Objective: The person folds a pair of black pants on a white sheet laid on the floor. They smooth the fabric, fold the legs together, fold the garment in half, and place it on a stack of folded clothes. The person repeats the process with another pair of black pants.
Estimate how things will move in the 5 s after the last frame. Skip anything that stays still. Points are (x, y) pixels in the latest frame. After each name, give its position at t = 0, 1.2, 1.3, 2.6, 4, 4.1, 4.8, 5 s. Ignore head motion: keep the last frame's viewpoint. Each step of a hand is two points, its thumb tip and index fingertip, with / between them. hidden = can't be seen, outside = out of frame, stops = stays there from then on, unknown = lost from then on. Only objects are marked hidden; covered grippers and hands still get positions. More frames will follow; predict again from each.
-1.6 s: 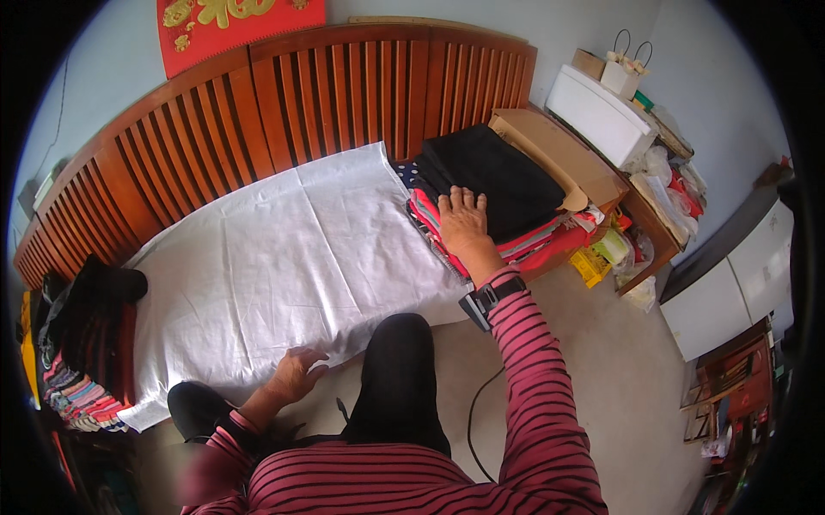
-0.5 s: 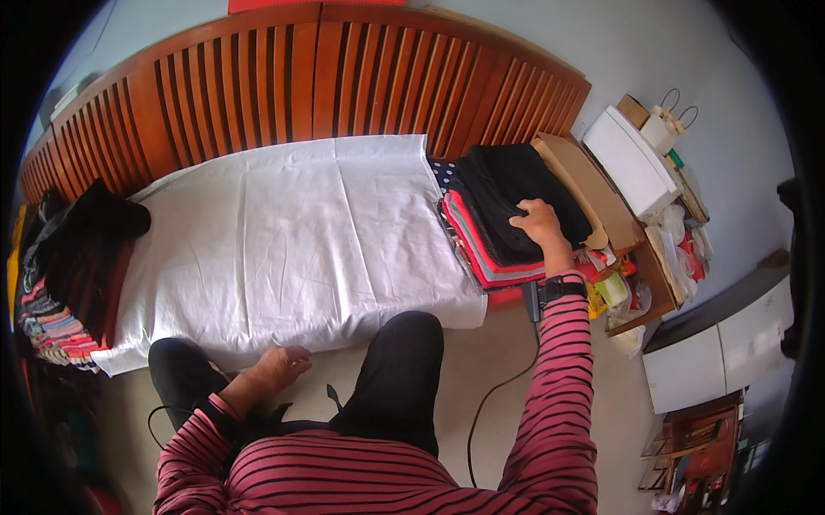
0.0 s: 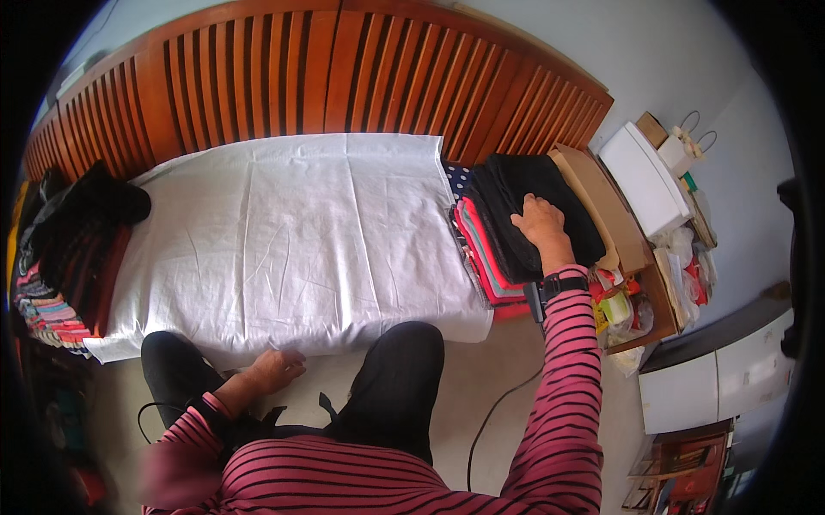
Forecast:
left hand: (302, 371)/(301, 362) (301, 376)/(302, 368) (304, 375)/(303, 367) (256, 377)/(251, 377) (275, 384)/(273, 379) (276, 382)/(273, 378) (282, 388)/(277, 379) (283, 389)/(279, 379)
right hand: (515, 218)/(529, 205) (515, 197)/(531, 183) (496, 230)/(514, 200) (401, 307)/(403, 305) (393, 319)/(405, 312) stops

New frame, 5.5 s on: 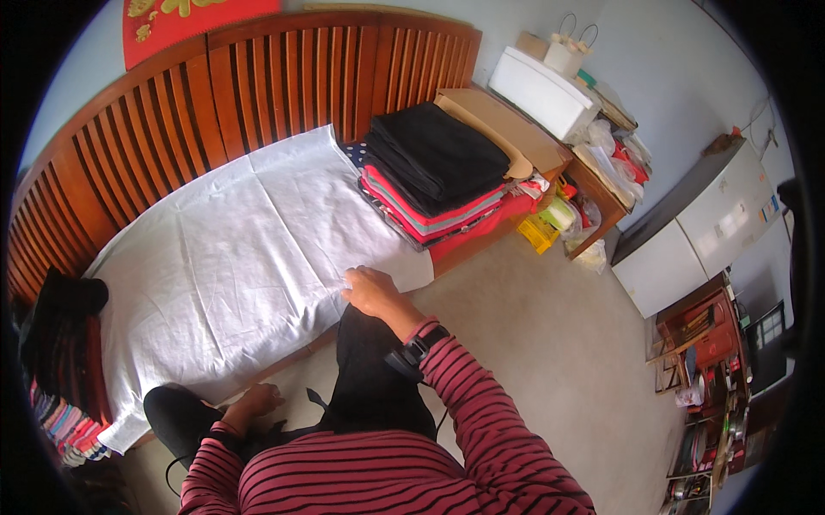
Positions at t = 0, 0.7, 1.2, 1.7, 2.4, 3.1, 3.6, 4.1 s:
left hand: (284, 403)/(276, 397) (286, 402)/(277, 396) (288, 400)/(279, 397) (291, 399)/(283, 395) (273, 414)/(274, 410) (265, 415)/(258, 423) (267, 416)/(261, 421) (274, 422)/(273, 414)
right hand: (344, 291)/(353, 281) (440, 197)/(442, 186) (441, 186)/(441, 177) (436, 178)/(438, 170) (408, 163)/(418, 163) (387, 191)/(395, 156) (388, 173)/(403, 152) (457, 145)/(458, 139)

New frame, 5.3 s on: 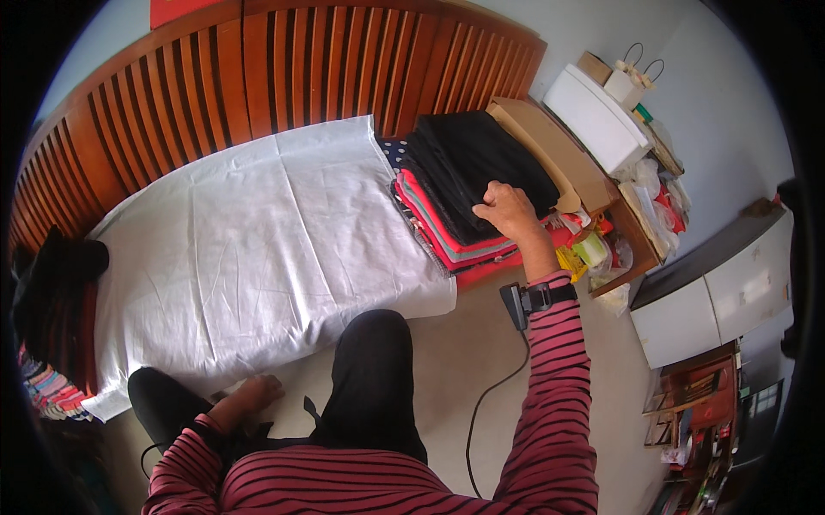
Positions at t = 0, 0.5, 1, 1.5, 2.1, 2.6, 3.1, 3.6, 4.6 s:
right hand: (482, 207)/(490, 203) (483, 205)/(490, 195) (479, 194)/(494, 193) (484, 196)/(493, 188) (486, 184)/(495, 187) (474, 182)/(483, 183) (450, 203)/(464, 175) (507, 154)/(493, 156) (484, 206)/(493, 189)

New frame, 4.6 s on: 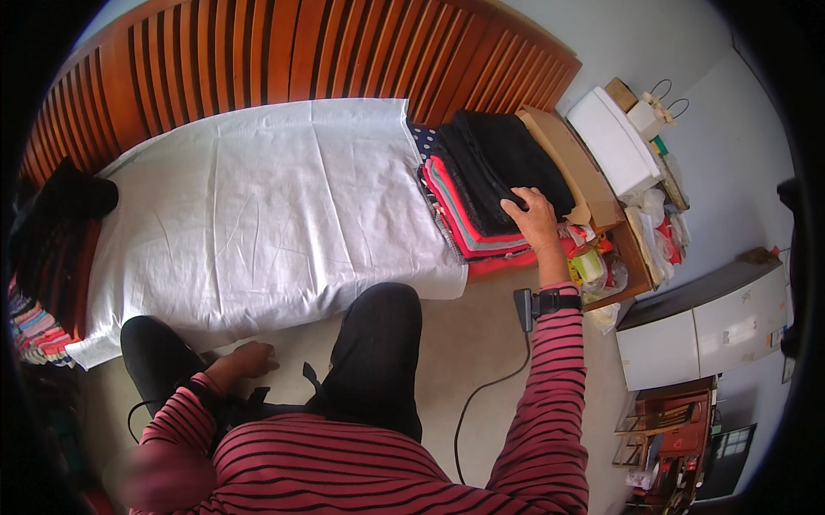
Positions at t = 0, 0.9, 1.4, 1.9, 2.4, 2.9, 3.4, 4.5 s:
left hand: (276, 368)/(270, 357) (276, 367)/(269, 357) (275, 369)/(266, 360) (260, 373)/(266, 370) (264, 367)/(257, 357) (260, 369)/(251, 360) (258, 367)/(250, 358) (216, 306)/(216, 300)
right hand: (506, 203)/(516, 189) (498, 202)/(507, 193) (498, 191)/(508, 192) (474, 197)/(493, 177) (427, 203)/(444, 178) (526, 194)/(556, 188) (470, 194)/(499, 178) (332, 267)/(336, 258)

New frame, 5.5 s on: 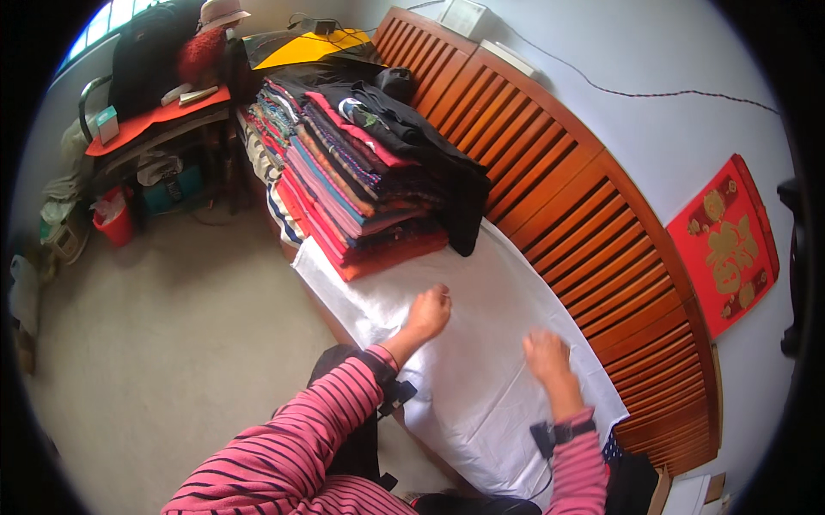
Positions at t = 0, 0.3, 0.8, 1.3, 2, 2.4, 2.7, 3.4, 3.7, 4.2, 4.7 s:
black pants with zip pockets: (425, 139) (425, 139) (420, 128) (545, 231) (568, 392) (495, 411) (483, 408) (480, 413) (488, 415) stops
left hand: (446, 298)/(445, 292) (461, 306)/(459, 299) (463, 300)/(458, 300) (486, 309)/(472, 284) (499, 326)/(507, 337) (444, 332)/(449, 331) (461, 392)/(472, 369) (459, 414)/(472, 407) (489, 367)/(482, 364) (480, 356)/(477, 355) (484, 366)/(479, 360)
right hand: (527, 339)/(532, 345) (466, 151)/(468, 146) (452, 120)/(454, 127) (697, 280)/(685, 293) (711, 421)/(698, 436) (596, 441)/(588, 453) (576, 445)/(567, 453) (555, 455)/(554, 452) (560, 453)/(555, 456) (571, 454)/(563, 460) (563, 451)/(559, 450)

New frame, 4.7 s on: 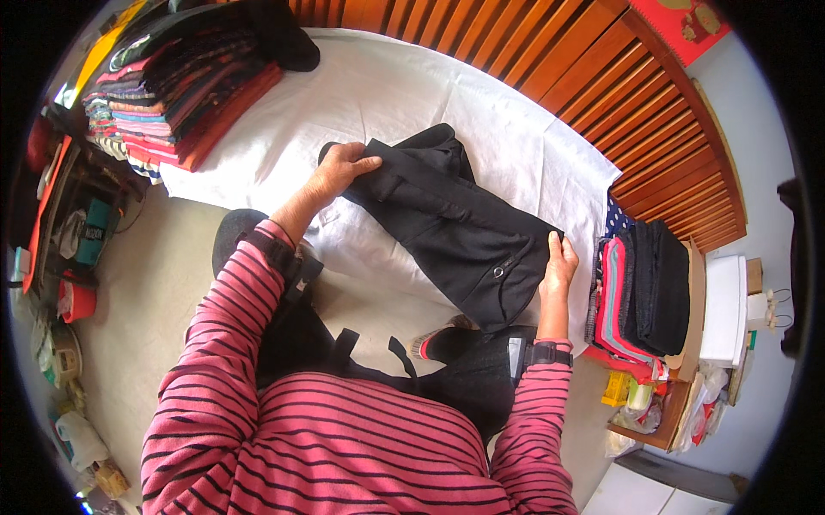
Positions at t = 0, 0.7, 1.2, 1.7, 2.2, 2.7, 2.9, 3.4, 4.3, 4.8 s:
black pants with zip pockets: (454, 225) (454, 217) outside (595, 15) (552, 64) (535, 114) (522, 124) (499, 138) (456, 203) (454, 224)

